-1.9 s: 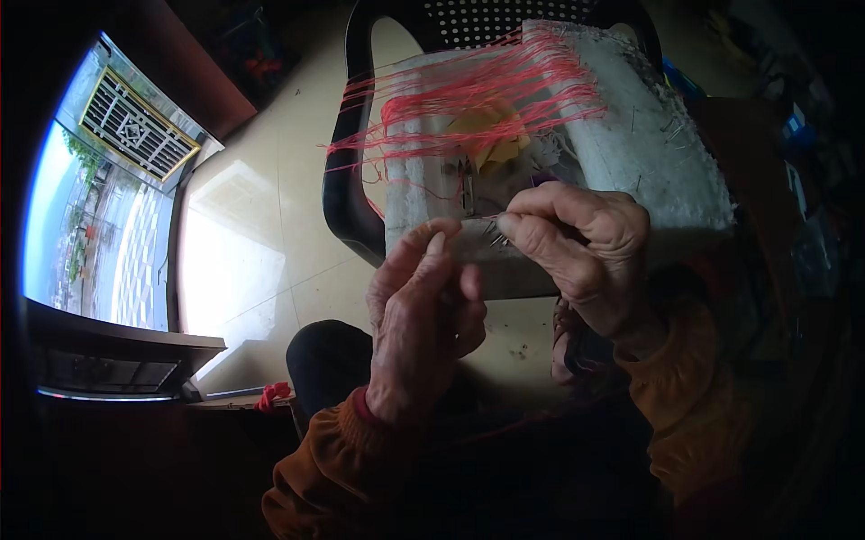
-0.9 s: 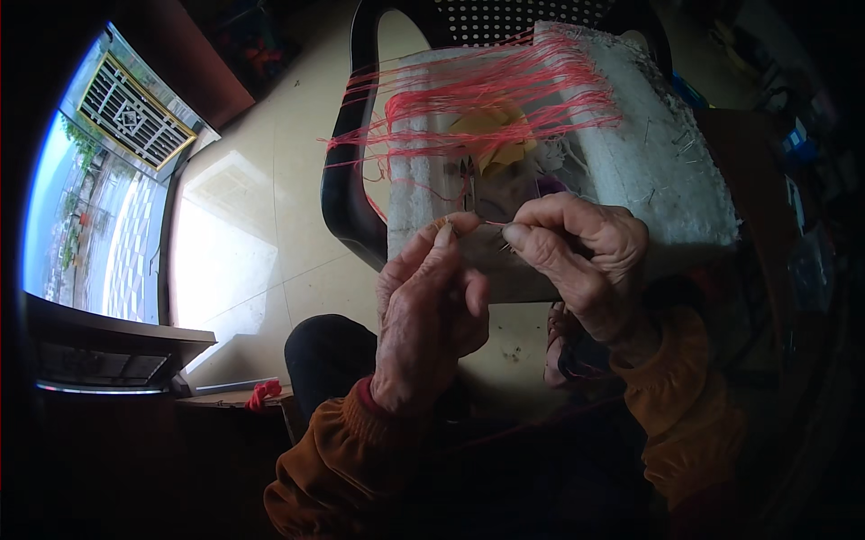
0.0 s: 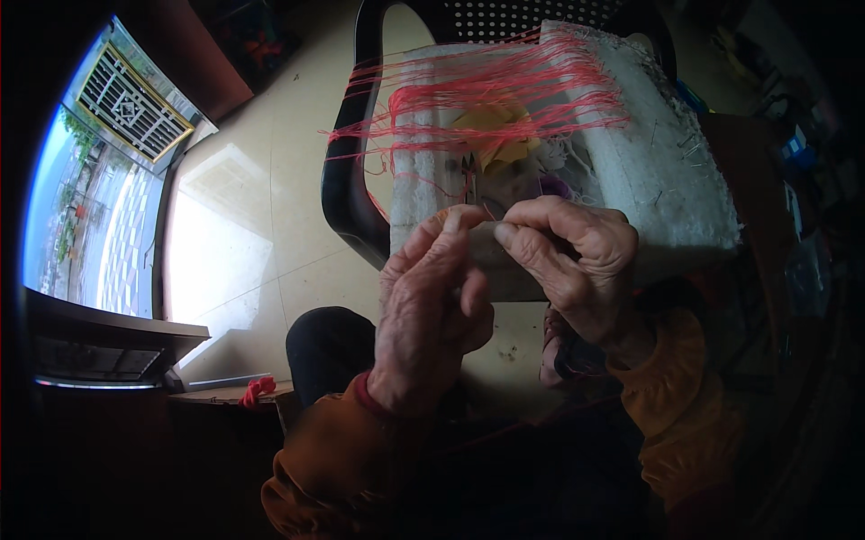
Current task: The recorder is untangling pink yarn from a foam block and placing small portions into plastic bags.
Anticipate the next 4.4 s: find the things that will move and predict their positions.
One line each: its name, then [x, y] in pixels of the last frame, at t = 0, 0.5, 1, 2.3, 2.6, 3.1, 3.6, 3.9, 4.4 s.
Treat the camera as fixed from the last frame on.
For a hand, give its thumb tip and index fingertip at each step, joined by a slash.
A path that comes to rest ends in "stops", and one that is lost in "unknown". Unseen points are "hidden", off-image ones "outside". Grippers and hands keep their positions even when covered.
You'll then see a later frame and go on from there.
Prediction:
single pink thread: [491, 213] [488, 209] [489, 220] hidden hidden [568, 407] stops
thin metal needle: [480, 223] hidden hidden hidden [492, 313] [656, 191] [653, 192] [644, 186] [679, 198]
left hand: [447, 221]/[482, 215] [443, 202]/[470, 212] [457, 209]/[465, 229] [421, 290]/[424, 284] [479, 315]/[477, 297] [451, 282]/[460, 271] [542, 256]/[555, 238] [556, 254]/[565, 242] [546, 249]/[559, 238]
right hand: [508, 230]/[509, 229] [508, 220]/[508, 222] [505, 231]/[507, 228] [518, 311]/[522, 296] [506, 351]/[498, 313] [663, 192]/[669, 180] [656, 202]/[662, 188] [655, 191]/[657, 180] [690, 181]/[701, 183]

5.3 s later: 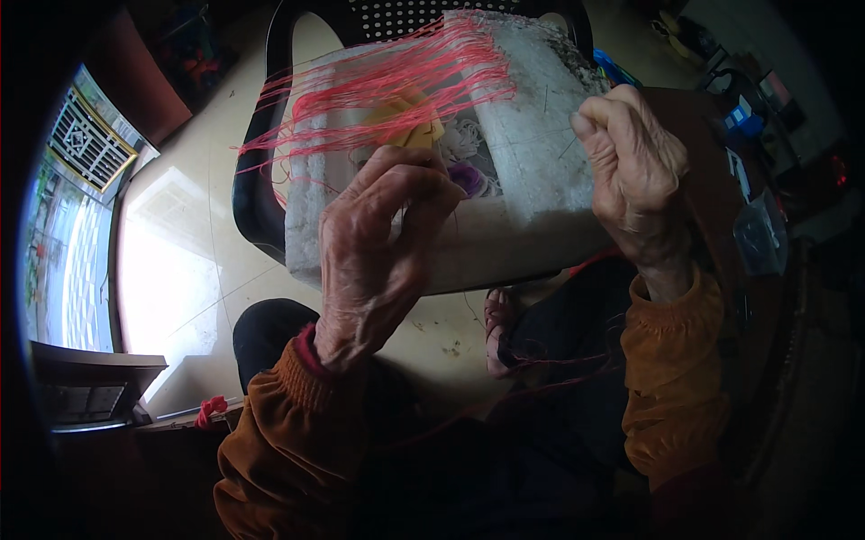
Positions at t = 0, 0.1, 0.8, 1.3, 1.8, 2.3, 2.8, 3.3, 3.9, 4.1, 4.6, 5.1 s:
left hand: [442, 201]/[443, 193] [442, 205]/[441, 196] [415, 249]/[411, 242] [354, 300]/[348, 293] [369, 295]/[364, 290] [376, 298]/[370, 294] [370, 262]/[367, 254] [362, 231]/[357, 225] [356, 261]/[351, 249] [373, 252]/[366, 240] [362, 228]/[352, 225] [364, 256]/[359, 246]
right hand: [579, 118]/[586, 116] [573, 127]/[581, 127] [573, 140]/[571, 136] [454, 182]/[429, 166] [418, 208]/[406, 193] [404, 210]/[405, 202] [402, 205]/[404, 201] [398, 213]/[396, 203] [393, 210]/[389, 200] [392, 211]/[387, 202] [411, 194]/[395, 180] [435, 161]/[415, 148]

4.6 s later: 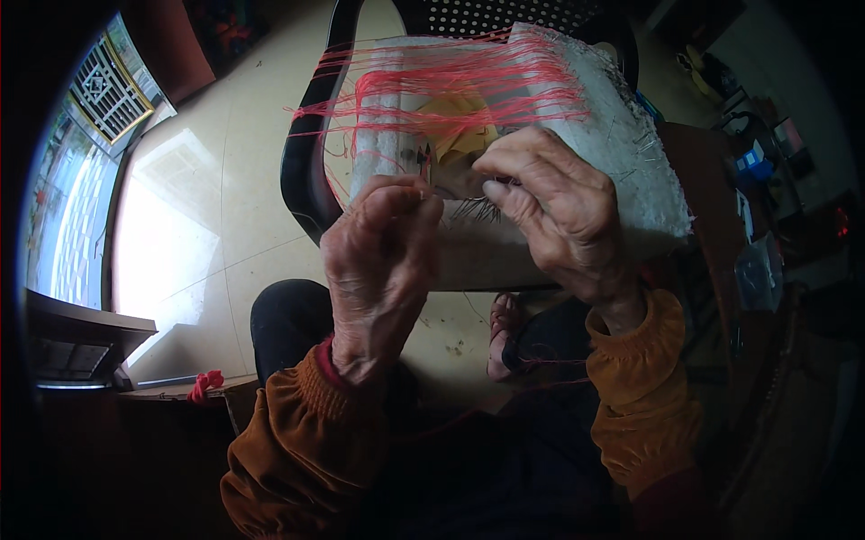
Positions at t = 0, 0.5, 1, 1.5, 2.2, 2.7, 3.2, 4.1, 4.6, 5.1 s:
thin metal needle: hidden hidden hidden hidden [512, 189] [490, 194] [485, 198] [530, 209] [472, 289] hidden
left hand: [435, 212]/[427, 207] [440, 240]/[440, 228] [445, 220]/[444, 210] [443, 220]/[442, 211] [465, 204]/[469, 198] [470, 205]/[469, 197] [467, 206]/[464, 198] [447, 287]/[443, 275] [454, 285]/[453, 275] [403, 233]/[408, 219]
right hand: [493, 188]/[485, 172] [535, 164]/[522, 148] [521, 190]/[515, 177] [508, 193]/[511, 184] [531, 203]/[534, 192] [507, 210]/[507, 192] [502, 208]/[505, 194] [551, 217]/[535, 202] [490, 303]/[472, 305] [508, 279]/[511, 273]

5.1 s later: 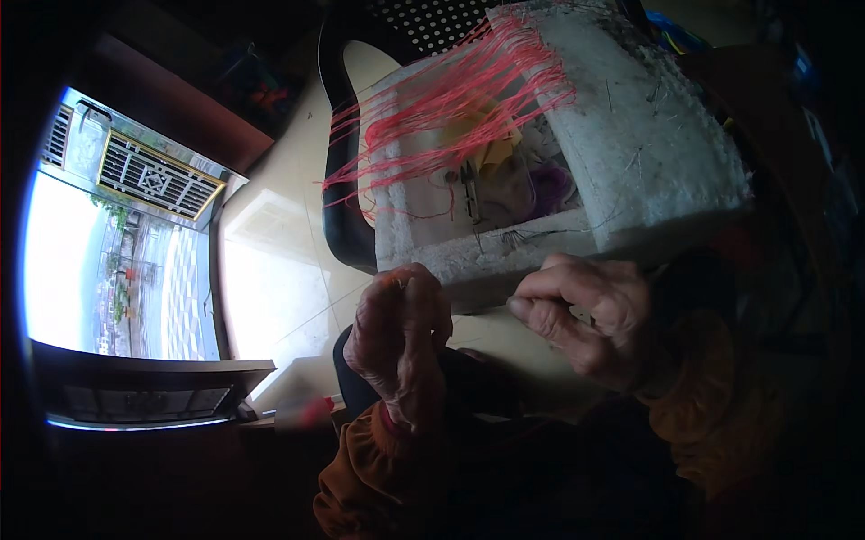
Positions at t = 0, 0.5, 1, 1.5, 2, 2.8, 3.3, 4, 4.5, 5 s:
single pink thread: hidden hidden hidden [494, 254] [474, 224] hidden hidden [503, 279] [520, 271] [536, 253]
thin metal needle: hidden hidden hidden [475, 245] [456, 228] hidden hidden [480, 280] [492, 276] [480, 271]
left hand: [417, 285]/[420, 270] [484, 317]/[481, 306] [445, 275]/[455, 280] [452, 235]/[466, 235] [422, 238]/[436, 216] [425, 307]/[432, 284] [479, 333]/[480, 319] [435, 283]/[450, 270] [442, 283]/[461, 265] [492, 284]/[458, 243]
right hand: [520, 311]/[523, 304] [506, 338]/[505, 325] [522, 314]/[520, 312] [526, 269]/[516, 263] [493, 228]/[499, 231] [536, 295]/[528, 290] [522, 345]/[518, 343] [526, 297]/[521, 285] [525, 292]/[515, 273] [544, 280]/[532, 264]

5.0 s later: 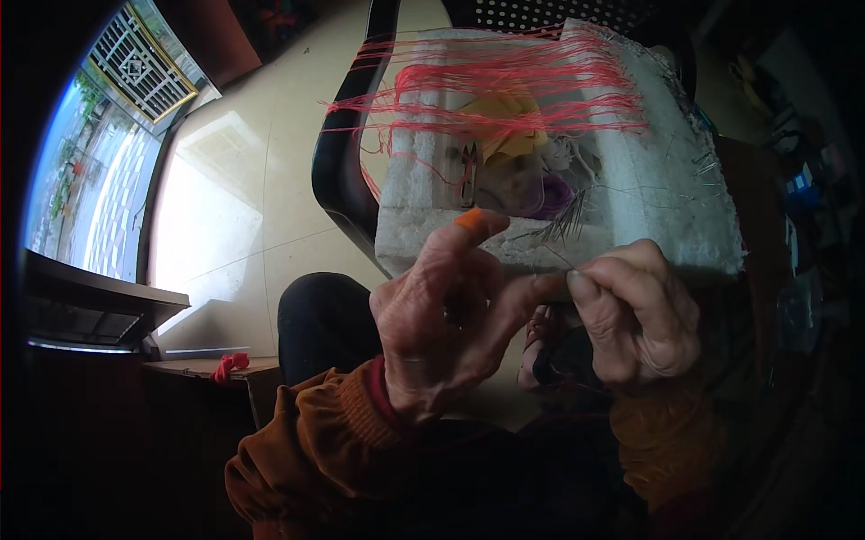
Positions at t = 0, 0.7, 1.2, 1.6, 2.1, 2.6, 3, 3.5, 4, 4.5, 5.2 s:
single pink thread: [558, 256] [506, 241] [510, 213] hidden hidden hidden [494, 292] [490, 283] [487, 308] [484, 332] [514, 290]
thin metal needle: [510, 257] [494, 245] [488, 253] [484, 259] [479, 267] [472, 268] [472, 265] [468, 266] hidden hidden [447, 265]
left hand: [508, 275]/[494, 220] [477, 243]/[476, 228] [479, 231]/[493, 238] [420, 229]/[436, 223] [450, 285]/[456, 260] [446, 302]/[453, 282] [432, 280]/[452, 269] [424, 273]/[453, 264] [434, 257]/[451, 257] [442, 290]/[449, 282] [423, 281]/[439, 264]
right hand: [579, 285]/[585, 266] [526, 241]/[523, 228] [537, 230]/[537, 218] [785, 448]/[772, 451] unknown

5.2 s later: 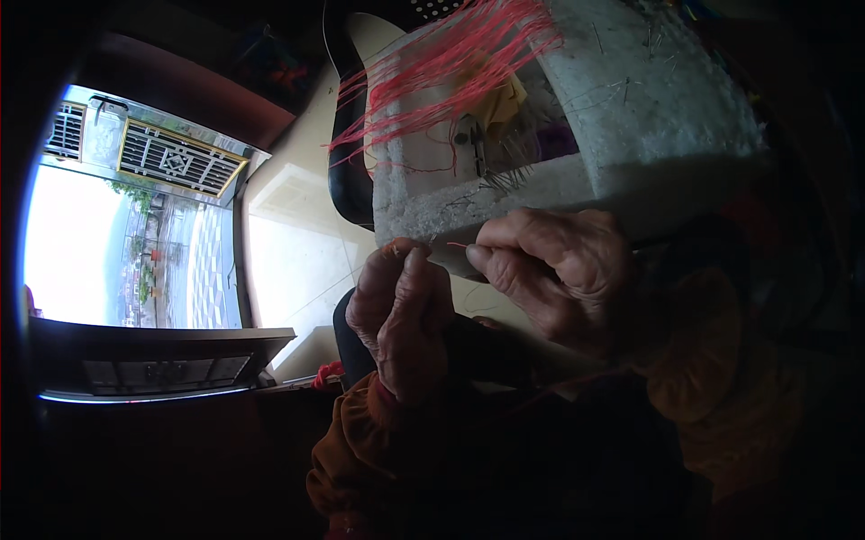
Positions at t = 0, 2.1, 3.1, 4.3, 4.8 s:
single pink thread: [458, 244] hidden [449, 235] [451, 226] [455, 232]
thin metal needle: [432, 239] hidden [442, 233] [453, 230] [452, 232]

